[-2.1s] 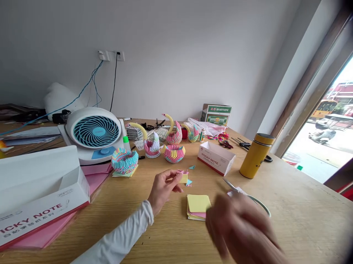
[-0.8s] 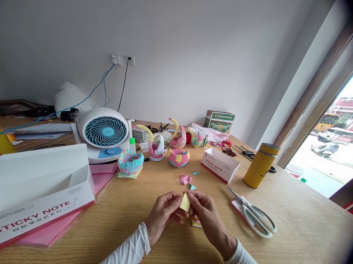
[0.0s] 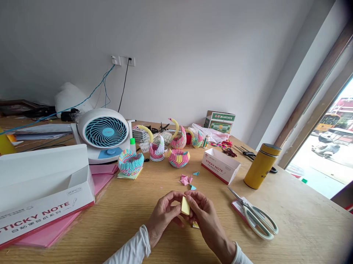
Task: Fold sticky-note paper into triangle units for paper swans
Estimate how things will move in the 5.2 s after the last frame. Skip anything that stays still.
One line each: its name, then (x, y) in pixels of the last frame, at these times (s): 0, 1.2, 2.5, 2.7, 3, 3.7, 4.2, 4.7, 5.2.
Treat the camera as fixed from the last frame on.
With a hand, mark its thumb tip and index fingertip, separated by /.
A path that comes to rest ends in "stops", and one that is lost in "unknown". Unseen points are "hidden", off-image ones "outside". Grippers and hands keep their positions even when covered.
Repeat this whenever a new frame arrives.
yellow sticky-note sheet: (185, 206) (178, 195) (187, 199) (187, 203) (184, 206) (186, 207) (186, 207) (186, 209) (185, 205)
left hand: (187, 203)/(188, 201) (182, 195)/(181, 206) (187, 201)/(184, 204) (187, 202)/(187, 207) (185, 200)/(184, 207) (186, 201)/(185, 207) (187, 203)/(185, 205) (187, 203)/(183, 205) (183, 200)/(182, 198)
right hand: (187, 196)/(183, 199) (188, 205)/(182, 204) (188, 197)/(187, 201) (189, 198)/(187, 196) (187, 202)/(186, 205) (190, 199)/(186, 202) (188, 199)/(186, 205) stops

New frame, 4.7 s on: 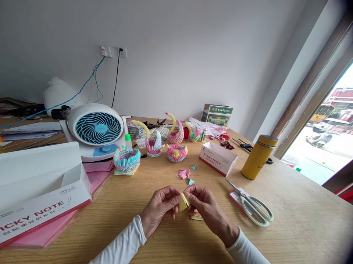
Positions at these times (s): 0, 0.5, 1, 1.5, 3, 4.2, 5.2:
yellow sticky-note sheet: (184, 202) (183, 199) (184, 191) (184, 191) (183, 193) (175, 188) (177, 195)
white-handled scissors: (250, 202) (250, 202) (250, 202) (250, 202) (250, 202) (246, 200) (199, 222)
left hand: (184, 197)/(181, 199) (180, 195)/(179, 192) (181, 193)/(179, 192) (183, 196)/(182, 192) (186, 199)/(187, 204) (178, 193)/(175, 194) (183, 197)/(180, 204)
right hand: (186, 194)/(185, 199) (185, 192)/(182, 200) (183, 194)/(183, 197) (184, 192)/(183, 199) (184, 195)/(185, 201) (255, 207)/(248, 200) (194, 227)/(191, 217)

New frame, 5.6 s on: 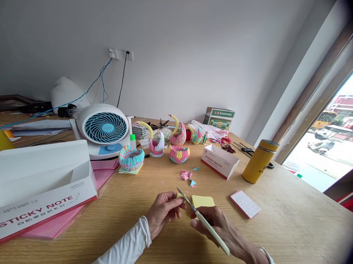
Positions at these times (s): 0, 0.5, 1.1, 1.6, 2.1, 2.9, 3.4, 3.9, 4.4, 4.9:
yellow sticky-note sheet: (180, 196) (180, 197) (179, 191) (181, 193) (184, 190) (182, 211) (189, 196) (186, 192) (186, 193) (187, 196)
white-handled scissors: (221, 212) (235, 207) (244, 203) (251, 206) stops
left hand: (186, 199)/(183, 204) (185, 198)/(181, 203) (179, 189)/(183, 190) (182, 191)/(187, 192) (184, 192)/(189, 191) (186, 200)/(187, 196) (188, 202)/(188, 195) (188, 196)/(187, 197) (189, 198)/(186, 199) (189, 196)/(188, 203)

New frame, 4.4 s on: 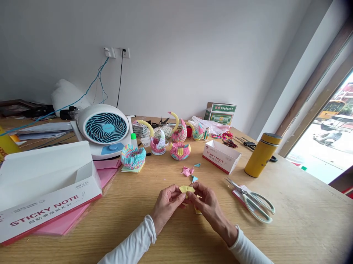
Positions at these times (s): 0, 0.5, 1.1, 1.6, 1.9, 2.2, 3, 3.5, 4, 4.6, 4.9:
yellow sticky-note sheet: (187, 189) (188, 192) (188, 195) (188, 195) (192, 194) (189, 195) (190, 194) (191, 192) (189, 193) (188, 199) (188, 197)
left hand: (190, 194)/(188, 195) (190, 192)/(190, 199) (192, 193)/(195, 200) (188, 193)/(193, 199) (190, 193)/(192, 197) (190, 193)/(193, 196) (189, 194)/(189, 196) (188, 191)/(186, 196) (191, 194)/(188, 196) stops

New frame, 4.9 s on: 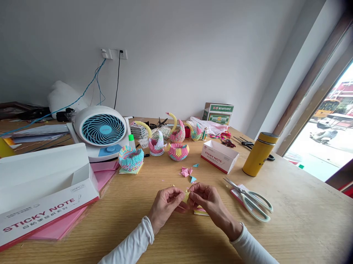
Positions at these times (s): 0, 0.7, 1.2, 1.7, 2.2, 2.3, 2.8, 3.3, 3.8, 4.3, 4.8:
left hand: (188, 194)/(187, 199) (189, 197)/(187, 202) (188, 194)/(184, 193) (186, 192)/(183, 191) (185, 192)/(184, 192) (186, 191)/(185, 194) (189, 195)/(184, 198) (182, 203)/(182, 200) (184, 197)/(184, 197) (186, 195)/(183, 196) (189, 198)/(189, 195)
right hand: (190, 193)/(189, 197) (189, 194)/(188, 201) (191, 188)/(190, 190) (187, 191)/(187, 198) (188, 192)/(188, 203) (187, 192)/(187, 203) (185, 195)/(186, 204) (186, 199)/(182, 207) (186, 192)/(185, 203) (184, 194)/(184, 200) (192, 195)/(188, 201)

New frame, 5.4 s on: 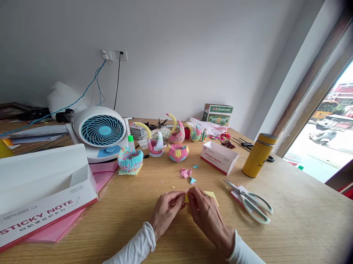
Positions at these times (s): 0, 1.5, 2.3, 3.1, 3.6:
left hand: (188, 197)/(191, 194) (188, 201)/(192, 202) (184, 192)/(185, 199) stops

